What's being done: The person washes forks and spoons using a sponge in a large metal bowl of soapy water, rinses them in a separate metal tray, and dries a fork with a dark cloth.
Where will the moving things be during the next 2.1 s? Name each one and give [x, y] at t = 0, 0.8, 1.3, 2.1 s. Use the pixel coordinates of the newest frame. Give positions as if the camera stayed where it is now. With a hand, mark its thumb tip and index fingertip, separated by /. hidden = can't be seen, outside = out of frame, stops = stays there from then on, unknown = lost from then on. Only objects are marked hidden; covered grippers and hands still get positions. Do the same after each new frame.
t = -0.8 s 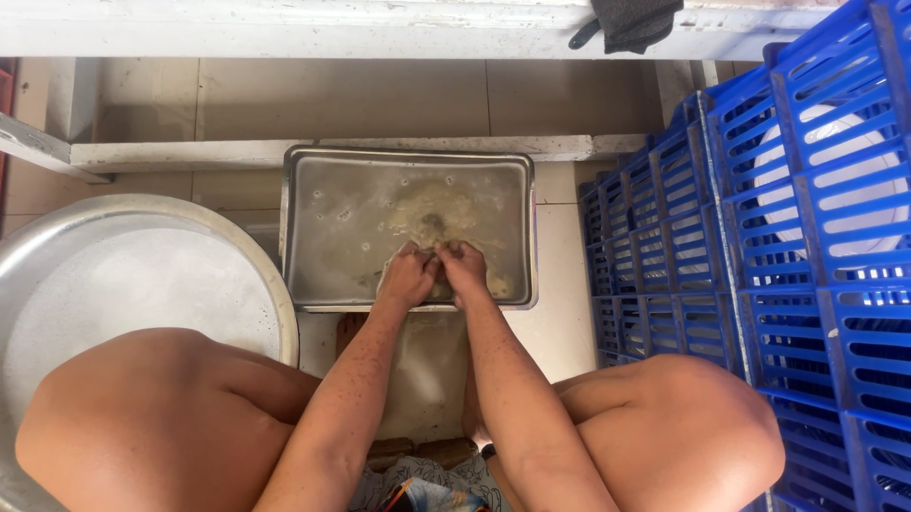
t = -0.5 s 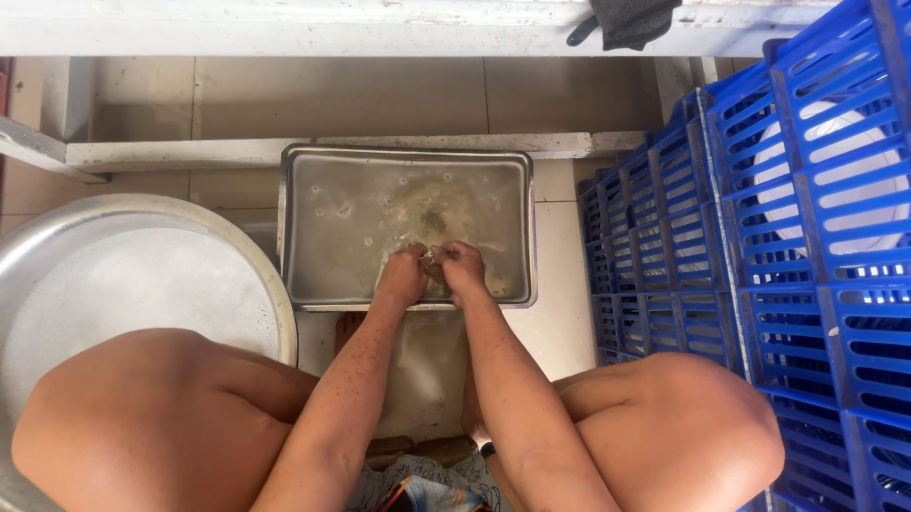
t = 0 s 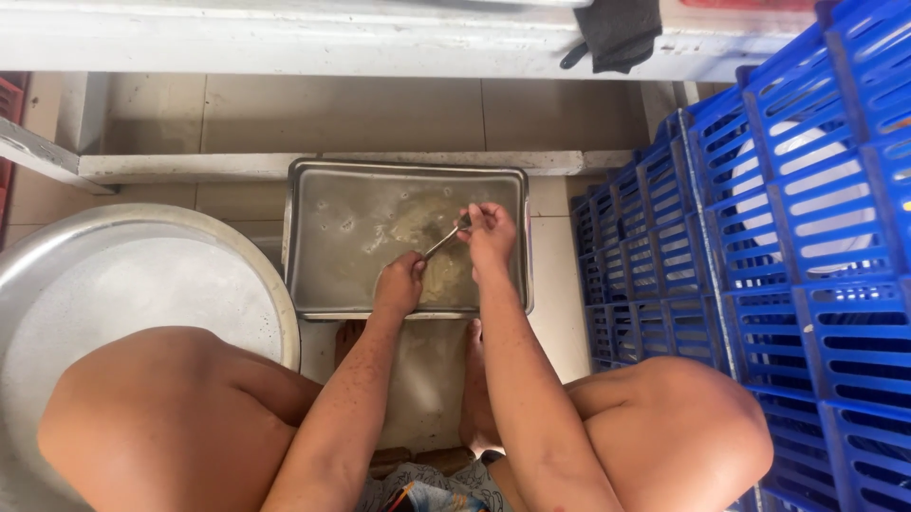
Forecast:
metal fork: [443, 240] [450, 206] [410, 247] [418, 227]
left hand: [418, 262]/[423, 265] [418, 249]/[419, 242] [399, 242]/[398, 239] [419, 217]/[421, 217]
right hand: [472, 208]/[475, 209] [455, 226]/[444, 220] [436, 259]/[433, 259] [434, 248]/[428, 250]

